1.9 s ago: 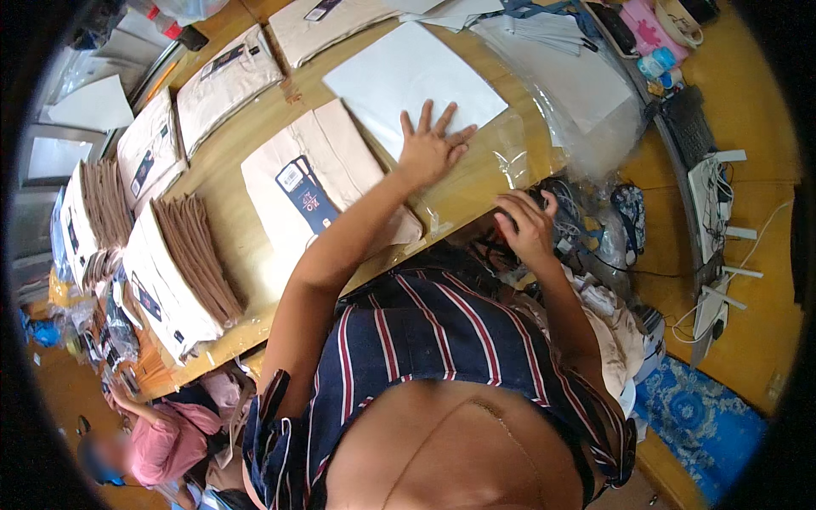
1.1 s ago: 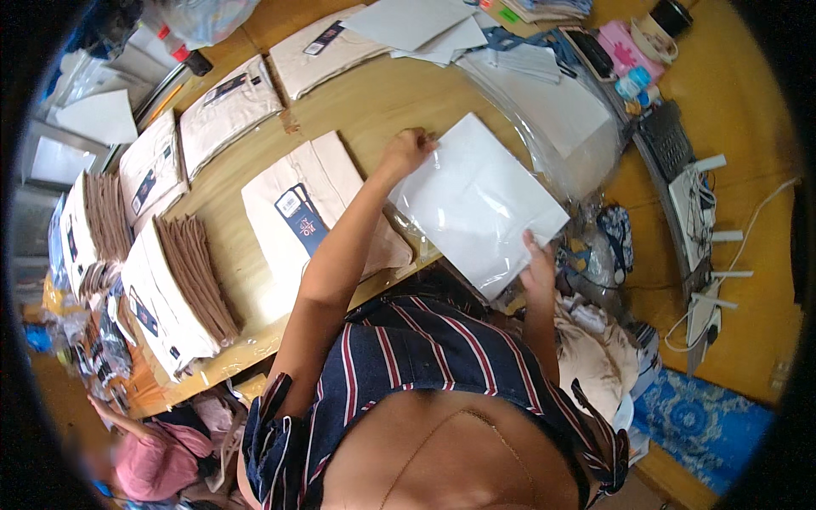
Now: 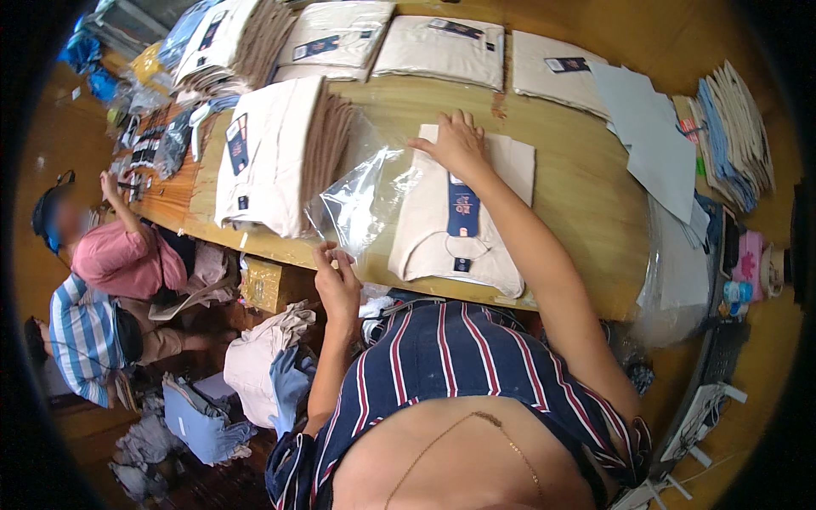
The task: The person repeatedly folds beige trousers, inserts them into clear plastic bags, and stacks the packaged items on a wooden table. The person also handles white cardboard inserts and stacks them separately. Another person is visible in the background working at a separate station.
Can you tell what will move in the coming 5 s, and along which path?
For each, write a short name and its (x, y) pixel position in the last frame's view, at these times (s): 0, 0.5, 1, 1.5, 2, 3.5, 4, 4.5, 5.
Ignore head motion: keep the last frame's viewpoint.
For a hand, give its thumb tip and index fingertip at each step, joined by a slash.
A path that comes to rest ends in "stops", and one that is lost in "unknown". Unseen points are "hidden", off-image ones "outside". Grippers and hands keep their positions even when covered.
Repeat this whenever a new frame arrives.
folded beige garment with navy tag: (464, 214) (465, 211) (465, 211) (465, 211) (465, 211) (465, 211) (447, 180) (479, 246) (529, 217)
clear plastic bag: (361, 194) (369, 200) (475, 97) (509, 35) (498, 14) (478, 155) (443, 182) (488, 246) (533, 207)
left hand: (340, 253)/(333, 246) (328, 281)/(312, 270) (395, 15)/outside outside outside (405, 195)/(407, 188) (376, 247)/(378, 245) (514, 218)/(519, 206) (543, 104)/(541, 96)
right hand: (416, 144)/(441, 120) (432, 130)/(423, 108) outside (648, 8)/(628, 7) (612, 12)/(613, 16) (532, 224)/(534, 219) (516, 238)/(518, 237) (574, 314)/(577, 297) (601, 220)/(605, 203)

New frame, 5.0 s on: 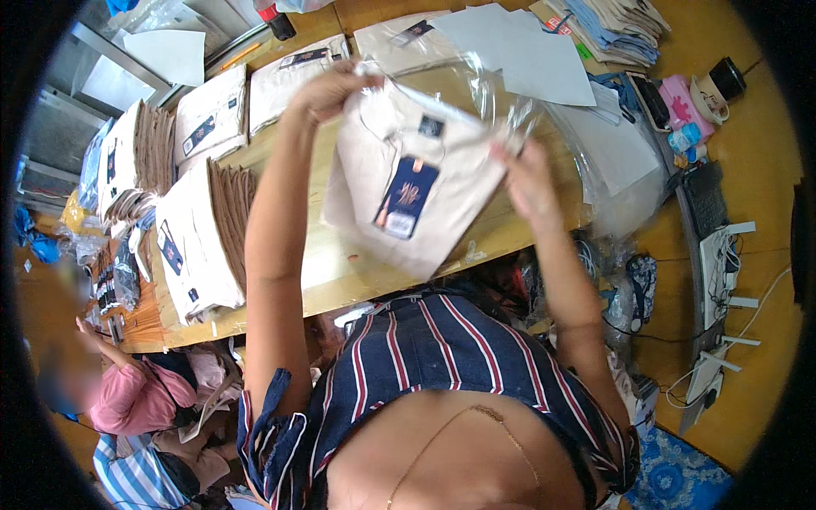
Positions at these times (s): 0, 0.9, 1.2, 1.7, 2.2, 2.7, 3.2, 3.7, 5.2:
folded beige garment with navy tag: (414, 181) (429, 170) (430, 169) (427, 170) (431, 177) (440, 215) (431, 206) (439, 209) (211, 119)
clear plastic bag: (421, 172) (435, 175) (436, 174) (433, 174) (436, 182) (443, 218) (439, 220) (446, 218) (211, 119)
left hand: (380, 80)/(382, 74) (385, 223)/(387, 226) (380, 200)/(381, 213) (377, 208)/(380, 180) (377, 250)/(381, 224) (370, 162)/(347, 157) (439, 190)/(425, 164) (443, 189)/(427, 165) (206, 299)/(192, 307)
right hand: (490, 148)/(489, 131) (513, 202)/(506, 211) (504, 182)/(507, 190) (497, 190)/(501, 173) (498, 231)/(496, 202) (500, 146)/(507, 137) (446, 175)/(453, 151) (449, 174)/(455, 152) (219, 148)/(227, 144)

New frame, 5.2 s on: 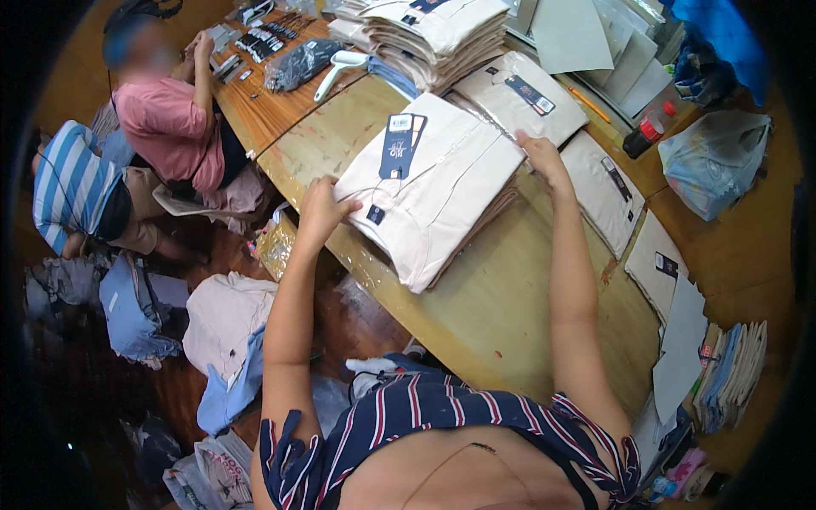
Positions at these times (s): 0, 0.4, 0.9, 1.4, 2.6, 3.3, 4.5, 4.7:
folded beige garment with navy tag: (427, 178) (433, 184) (521, 217) (555, 311) stops
clear plastic bag: hidden hidden hidden (627, 459) (603, 388) (603, 378) (580, 404) (579, 412)
white cardboard sheet: hidden hidden hidden (666, 481) (631, 376) (640, 387) (632, 396) (631, 399)
left hand: (358, 204)/(335, 186) (362, 201)/(341, 186) (418, 230)/(403, 186) (495, 321)/(510, 288) (607, 358)/(621, 355) (582, 419)/(596, 412) (575, 412)/(592, 409) unknown
right hand: (517, 138)/(519, 141) (490, 184)/(479, 174) (521, 277)/(551, 228) (623, 443)/(636, 450) (591, 437)/(601, 427) (590, 433)/(594, 429) (564, 440)/(569, 433) (550, 455)/(557, 451)

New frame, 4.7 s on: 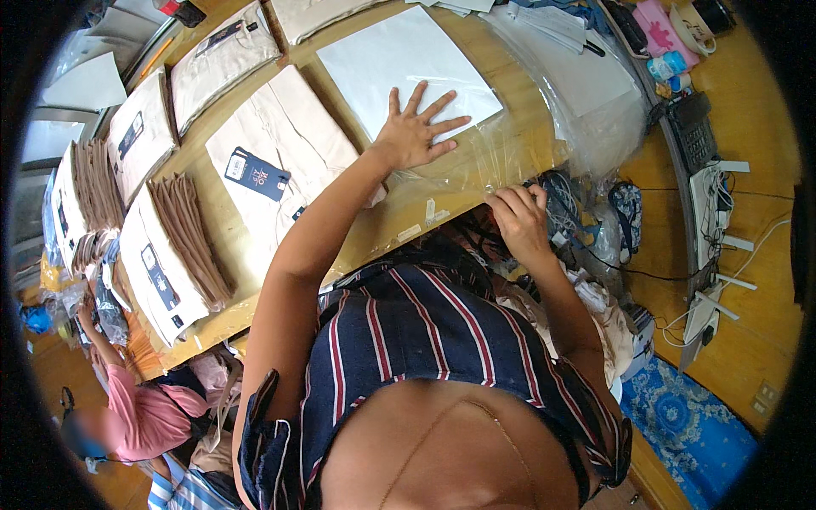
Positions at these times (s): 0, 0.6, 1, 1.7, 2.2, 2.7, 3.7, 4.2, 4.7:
folded beige garment with navy tag: (281, 159) (281, 159) (281, 159) (281, 159) (281, 159) (280, 171) (263, 198) stops
clear plastic bag: (446, 147) (461, 148) (476, 171) (372, 107) (263, 201) (260, 149) (116, 51) (193, 30) (227, 68)
white cardboard sheet: (412, 84) (419, 92) (467, 160) (489, 185) outside stops
right hand: (494, 205)/(491, 195) (510, 220)/(503, 210) (541, 236)/(542, 226) (555, 217)/(553, 210) (541, 33)/(577, 25) (333, 153)/(328, 111) outside (277, 37)/(264, 40) (303, 47)/(298, 51)

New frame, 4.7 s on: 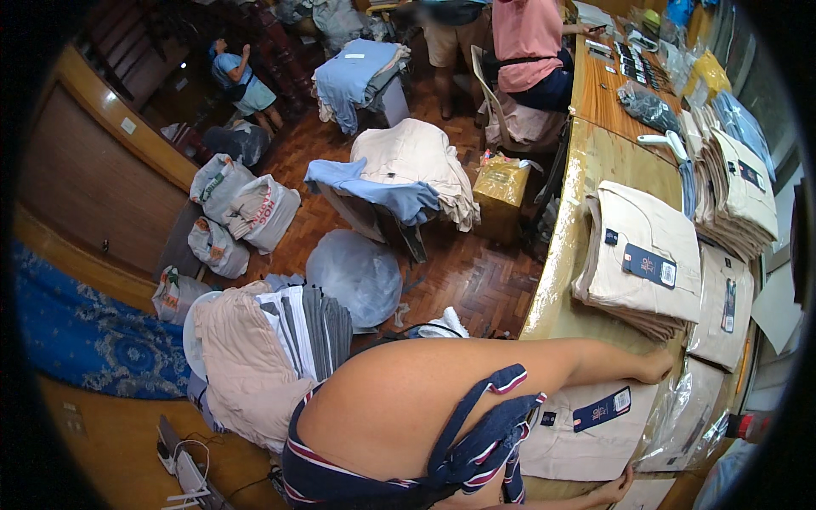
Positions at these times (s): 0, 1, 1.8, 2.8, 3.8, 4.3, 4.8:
folded beige garment with navy tag: (587, 427) (587, 427) (587, 427) (587, 427) (583, 436) (550, 427) (541, 499)
clear plastic bag: (676, 421) (643, 438) (638, 440) (600, 438) (573, 437) (544, 434) (541, 507)
left hand: (658, 386)/(659, 384) (634, 390)/(636, 390) (630, 393)/(635, 393) (604, 379)/(606, 378) (474, 441)/(478, 450) (552, 483)/(566, 486) outside
right hand: (627, 468)/(630, 463) (589, 488)/(593, 490) (594, 493)/(597, 492) (541, 484)/(546, 488) (496, 505)/outside (429, 492)/(436, 493) (477, 509)/outside

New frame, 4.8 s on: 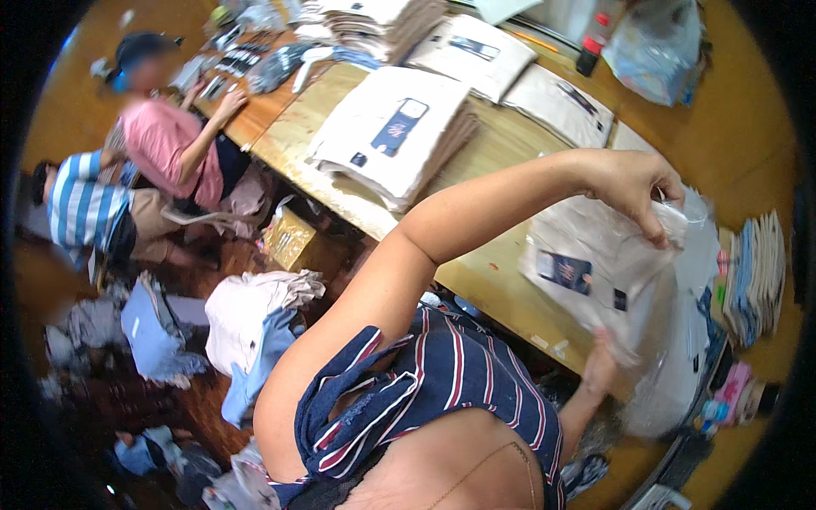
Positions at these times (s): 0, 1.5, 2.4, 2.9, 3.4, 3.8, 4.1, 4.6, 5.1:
folded beige garment with navy tag: (597, 270) (538, 219) (542, 214) stops
clear plastic bag: (606, 270) (537, 224) (542, 215) stops
left hand: (656, 249)/(658, 227) (478, 259)/(486, 255) (489, 196)/(487, 216) (492, 198)/(488, 217) (492, 200)/(485, 215) stops
right hand: (599, 328)/(608, 320) (584, 300)/(581, 297) (590, 232)/(582, 242) (585, 231)/(579, 236) (589, 231)/(588, 225) (572, 229)/(572, 238) (574, 223)/(574, 231) (576, 216)/(575, 216) (555, 222)/(557, 237)

